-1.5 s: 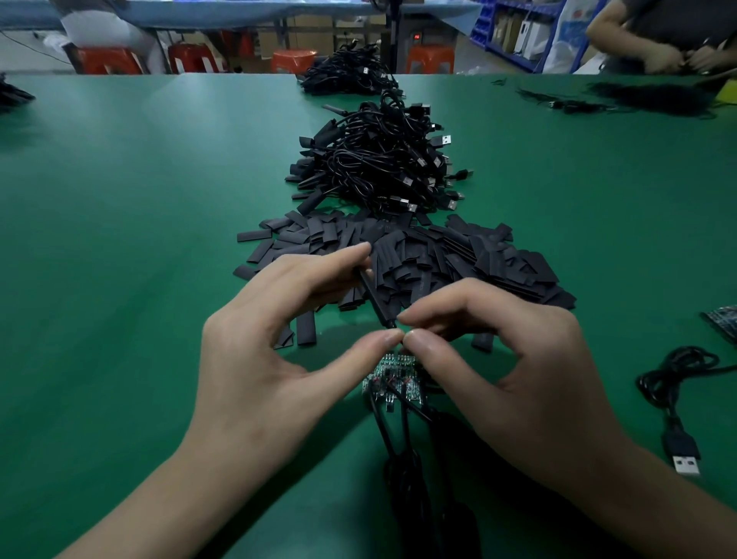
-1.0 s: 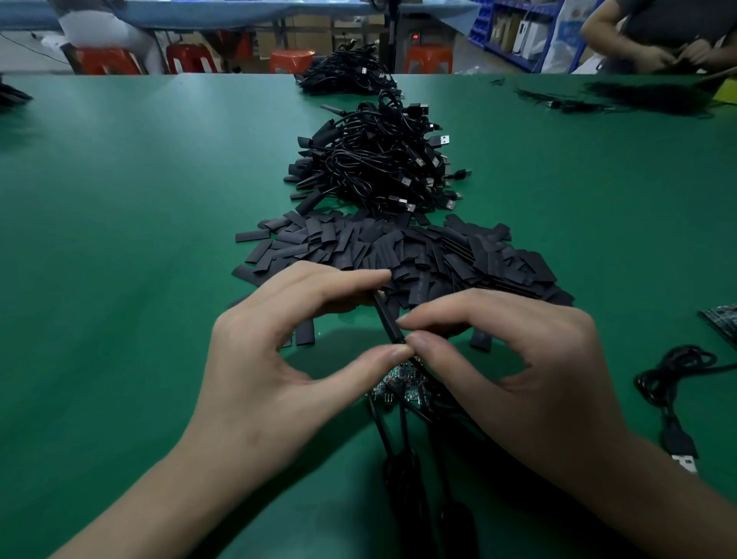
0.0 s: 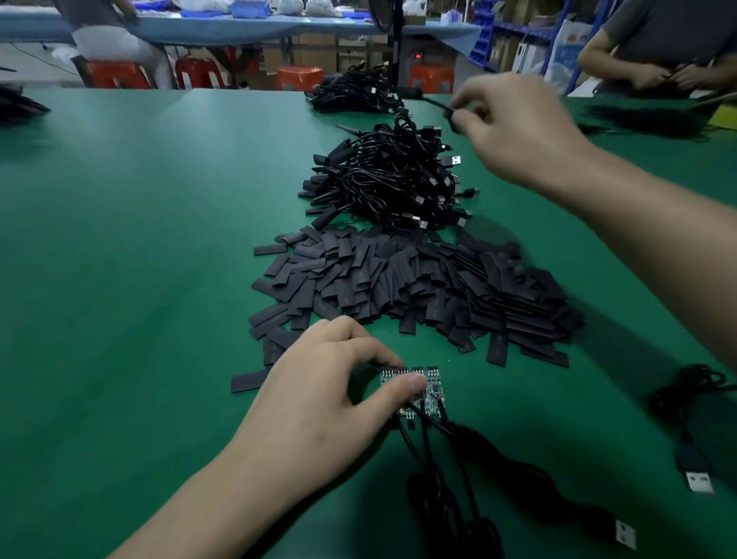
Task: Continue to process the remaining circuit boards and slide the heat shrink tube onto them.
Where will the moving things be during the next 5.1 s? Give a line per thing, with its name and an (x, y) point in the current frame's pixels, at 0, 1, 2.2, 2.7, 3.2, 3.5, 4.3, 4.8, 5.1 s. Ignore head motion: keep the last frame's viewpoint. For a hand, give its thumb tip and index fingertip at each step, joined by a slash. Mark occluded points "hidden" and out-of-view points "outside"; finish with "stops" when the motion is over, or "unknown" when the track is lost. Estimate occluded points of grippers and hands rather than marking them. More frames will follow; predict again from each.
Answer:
black USB cable with small circuit board: (389, 403) (414, 373) (417, 333) (607, 250) (472, 276) (427, 330) (441, 337) (437, 361) (438, 366)
black USB cable with small circuit board: (404, 394) (425, 367) hidden (418, 384) stops
black USB cable with small circuit board: (420, 395) (443, 357) hidden (436, 388) stops
black USB cable with small circuit board: (435, 392) (462, 352) hidden (450, 393) stops
black heat shrink tube: hidden hidden hidden (320, 335) (362, 326) (405, 363) (386, 332) (389, 358) (389, 363)
left hand: (427, 375)/(407, 369) (413, 355)/(414, 335) (378, 307)/(394, 291) (360, 351)/(348, 316) (344, 315)/(356, 303) (401, 349)/(415, 336) (392, 346)/(387, 322) (396, 365)/(390, 342) (393, 377)/(395, 347)
right hand: (452, 111)/(444, 109) (421, 352)/(416, 355) (394, 349)/(394, 357) (541, 265)/(499, 297) (466, 266)/(471, 303) (412, 336)/(414, 362) (439, 331)/(442, 374) (433, 356)/(449, 396) (431, 350)/(434, 393)

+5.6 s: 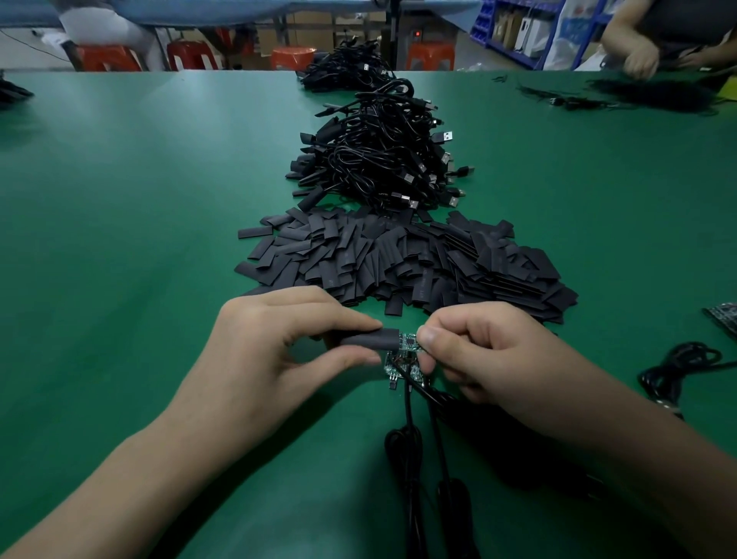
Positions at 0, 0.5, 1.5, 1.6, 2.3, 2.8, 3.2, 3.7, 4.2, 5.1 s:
black USB cable with small circuit board: (409, 342) (403, 321) (407, 326) (403, 324) (391, 324) (394, 329) (401, 344) (390, 331) (482, 145) (347, 76)
black USB cable with small circuit board: (393, 367) (393, 367) (393, 367) (393, 367) (393, 367) (393, 367) (393, 367) (393, 367) (393, 367) (367, 336)
black USB cable with small circuit board: (408, 369) (408, 369) (408, 369) (408, 369) (408, 369) (408, 369) (408, 369) (408, 369) (408, 369) (389, 336)
black USB cable with small circuit board: (421, 375) (421, 375) (421, 375) (421, 375) (421, 375) (421, 375) (421, 375) (421, 375) (421, 375) (405, 336)
black heat shrink tube: (371, 339) (364, 323) (373, 324) (367, 312) (371, 295) (380, 300) (384, 314) (369, 299) (440, 88) (302, 81)
left hand: (379, 355)/(376, 326) (375, 337)/(378, 309) (383, 331)/(385, 306) (376, 323)/(378, 292) (390, 320)/(358, 243) (392, 326)/(369, 260) (400, 346)/(378, 265) (385, 325)/(360, 261) (405, 350)/(386, 287) (391, 337)/(390, 322)
right hand: (417, 331)/(420, 375) (415, 332)/(415, 333) (403, 340)/(413, 316) (408, 333)/(410, 328) (403, 334)/(403, 330) (404, 336)/(403, 322) (410, 329)/(405, 320) (410, 339)/(409, 344) (480, 156)/(484, 176) (345, 84)/(364, 101)

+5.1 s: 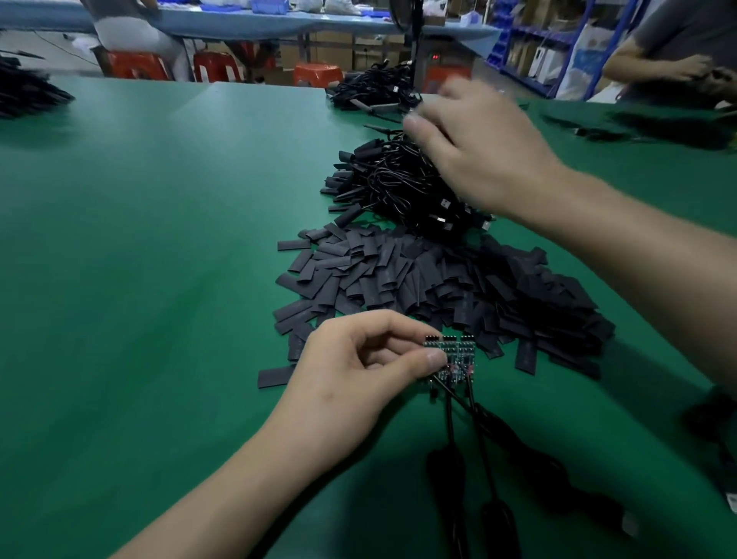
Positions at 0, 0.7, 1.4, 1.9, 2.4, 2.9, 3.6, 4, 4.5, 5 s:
black USB cable with small circuit board: (434, 358) (441, 353) (472, 343) (625, 266) (504, 316) (493, 326) (490, 354) (492, 380) (489, 395) (489, 384)
black USB cable with small circuit board: (450, 358) (454, 350) (467, 360) (478, 370) stops
black USB cable with small circuit board: (466, 360) (471, 348) (482, 359) (490, 370) stops
black heat shrink tube: hidden hidden hidden (290, 380) (310, 363) (453, 352) (430, 344) (444, 369) (441, 385) (447, 378)
left hand: (446, 359)/(444, 344) (438, 356)/(439, 336) (464, 356)/(461, 343) (353, 317)/(324, 324) (314, 365)/(308, 363) (453, 343)/(463, 343) (445, 356)/(449, 326) (453, 378)/(461, 348) (457, 397)/(459, 369) (464, 393)/(468, 366)
right hand: (406, 112)/(417, 127) (449, 357)/(446, 373) (462, 372)/(442, 373) (576, 295)/(561, 339) (480, 334)/(523, 371) (474, 343)/(455, 358) (490, 356)/(524, 391) (495, 374)/(523, 402) (489, 389)/(521, 409) (473, 374)/(484, 387)

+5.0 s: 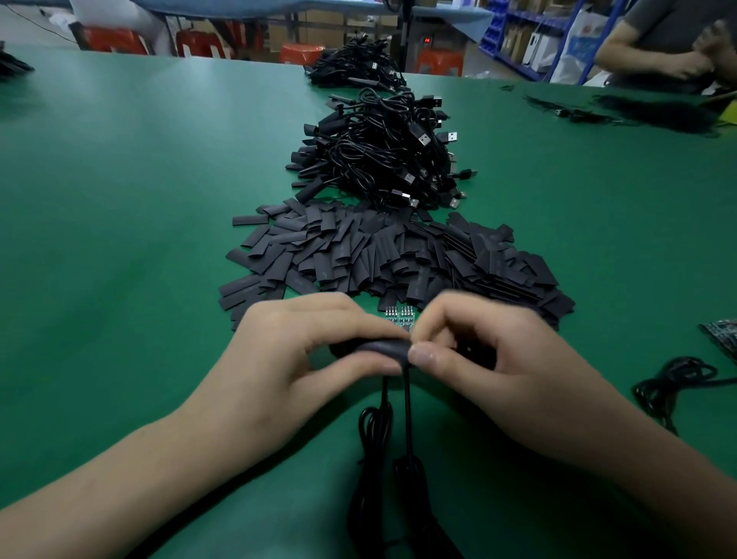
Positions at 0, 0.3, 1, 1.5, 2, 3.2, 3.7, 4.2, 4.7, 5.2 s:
black USB cable with small circuit board: (413, 353) (408, 329) (409, 339) (408, 324) (406, 320) (417, 321) (491, 68) (406, 37) hidden hidden
black USB cable with small circuit board: (391, 317) (391, 317) (391, 317) (391, 317) (391, 317) (391, 317) (381, 333) (375, 331) (362, 321) (368, 323)
black USB cable with small circuit board: (408, 318) (408, 318) (408, 318) (408, 318) (408, 318) (408, 318) (395, 333) (389, 330) (377, 325) (383, 324)
black heat shrink tube: (378, 349) (370, 330) (373, 335) (374, 318) (381, 305) hidden (467, 40) (393, 71) (326, 100) (326, 100)
left hand: (397, 365)/(406, 338) (389, 340)/(396, 316) (390, 344)/(397, 320) (382, 327)/(387, 297) (381, 318)/(385, 263) (373, 304)/(349, 236) (404, 357)/(384, 315) (389, 343)/(371, 328) (380, 332)/(366, 317) (371, 331)/(372, 312)
right hand: (408, 346)/(420, 359) (423, 334)/(423, 332) (424, 333)/(422, 337) (419, 322)/(415, 345) (411, 333)/(411, 340) (410, 336)/(416, 325) (486, 75)/(495, 62) (416, 36)/(413, 26) (375, 97)/(368, 120) (380, 322)/(387, 341)

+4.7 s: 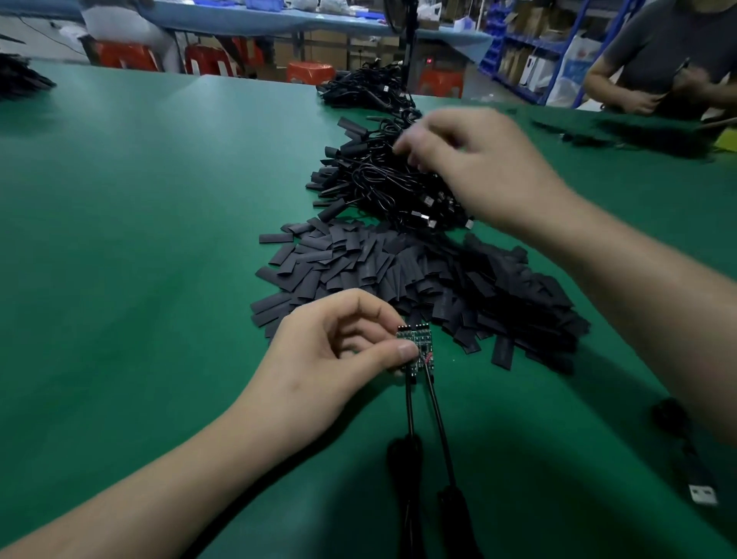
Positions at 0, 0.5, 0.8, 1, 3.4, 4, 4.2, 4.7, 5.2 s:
black USB cable with small circuit board: (407, 342) (418, 350) (424, 356) (429, 359) (455, 330) (475, 317) (458, 341) (442, 378) (440, 395)
black USB cable with small circuit board: (424, 347) (432, 348) (436, 353) (440, 356) (456, 394) stops
black heat shrink tube: hidden hidden hidden hidden (370, 348) (400, 340) (387, 334) (394, 364) (400, 389)
left hand: (420, 353)/(404, 338) (413, 352)/(411, 333) (419, 355)/(417, 338) (425, 354)/(424, 338) (362, 367)/(357, 358) (408, 357)/(399, 331) (395, 353)/(392, 329) (410, 363)/(409, 338) (419, 452)/(420, 418)
right hand: (410, 131)/(400, 150) (417, 343)/(425, 361) (430, 349)/(427, 362) (432, 351)/(427, 366) (423, 346)/(434, 355) (462, 314)/(455, 361) (455, 339)/(474, 380) (438, 375)/(467, 403) (430, 388)/(455, 414)

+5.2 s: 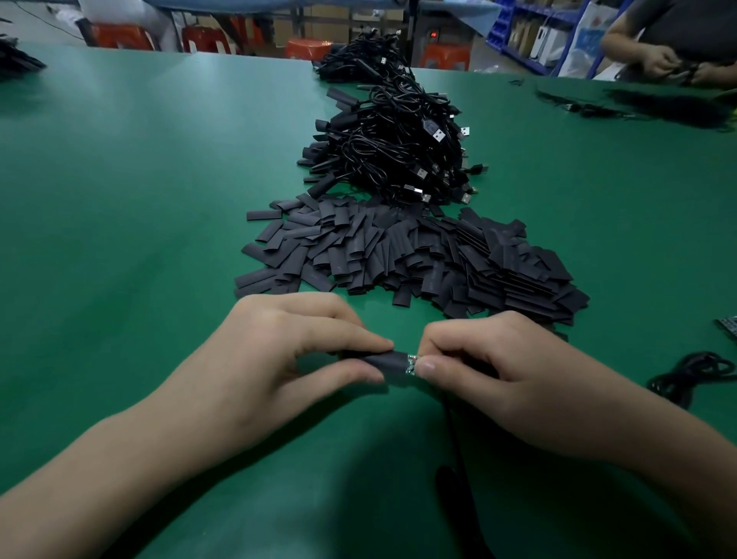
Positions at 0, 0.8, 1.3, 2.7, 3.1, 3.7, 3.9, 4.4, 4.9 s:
black USB cable with small circuit board: (411, 364) (409, 323) (406, 324) (406, 308) (392, 314) (386, 326) (446, 269) outside hidden
black USB cable with small circuit board: (432, 365) (432, 365) (432, 365) (432, 365) (432, 365) (432, 365) (432, 365) (414, 345) (393, 326)
black heat shrink tube: (380, 363) (368, 323) (366, 324) (376, 284) (375, 287) (351, 269) (398, 201) hidden hidden
left hand: (397, 426)/(401, 392) (379, 327)/(384, 306) (382, 334)/(384, 307) (395, 311)/(363, 229) (391, 319)/(372, 238) (370, 300)/(339, 213) (377, 308)/(351, 225) (418, 381)/(448, 367) (391, 322)/(393, 311)
right hand: (411, 361)/(438, 388) (427, 324)/(424, 326) (424, 326)/(415, 322) (420, 314)/(416, 318) (388, 353)/(399, 410) (390, 351)/(390, 339) (439, 277)/(440, 288) (393, 19)/(407, 15) (389, 324)/(386, 350)

